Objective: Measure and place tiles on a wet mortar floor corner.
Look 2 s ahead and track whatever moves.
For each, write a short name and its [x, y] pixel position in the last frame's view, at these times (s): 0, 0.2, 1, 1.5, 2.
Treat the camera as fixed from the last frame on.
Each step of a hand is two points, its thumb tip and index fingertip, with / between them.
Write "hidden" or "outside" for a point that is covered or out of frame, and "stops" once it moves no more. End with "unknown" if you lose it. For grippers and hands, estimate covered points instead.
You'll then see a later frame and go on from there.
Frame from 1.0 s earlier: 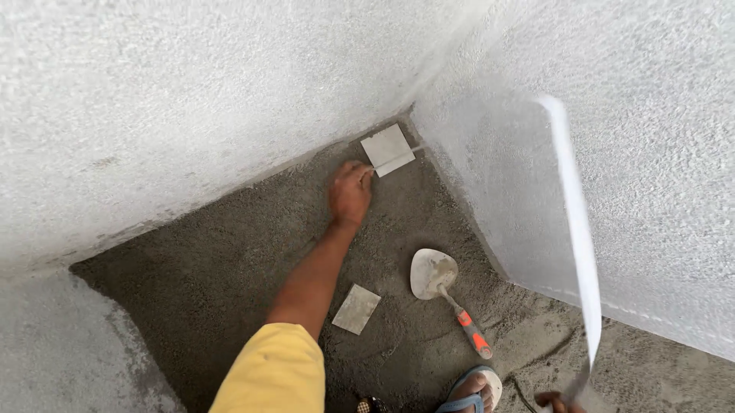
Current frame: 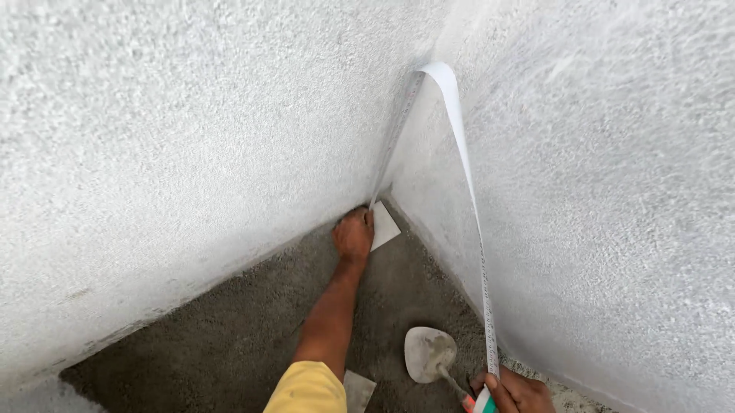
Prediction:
green and white tape measure: [477, 224] [463, 225] [480, 225] [466, 217] [455, 220]
right hand: [491, 374]/[483, 383] [482, 360]/[472, 366] [464, 310]/[450, 326] [456, 300]/[441, 313] [452, 298]/[437, 318]

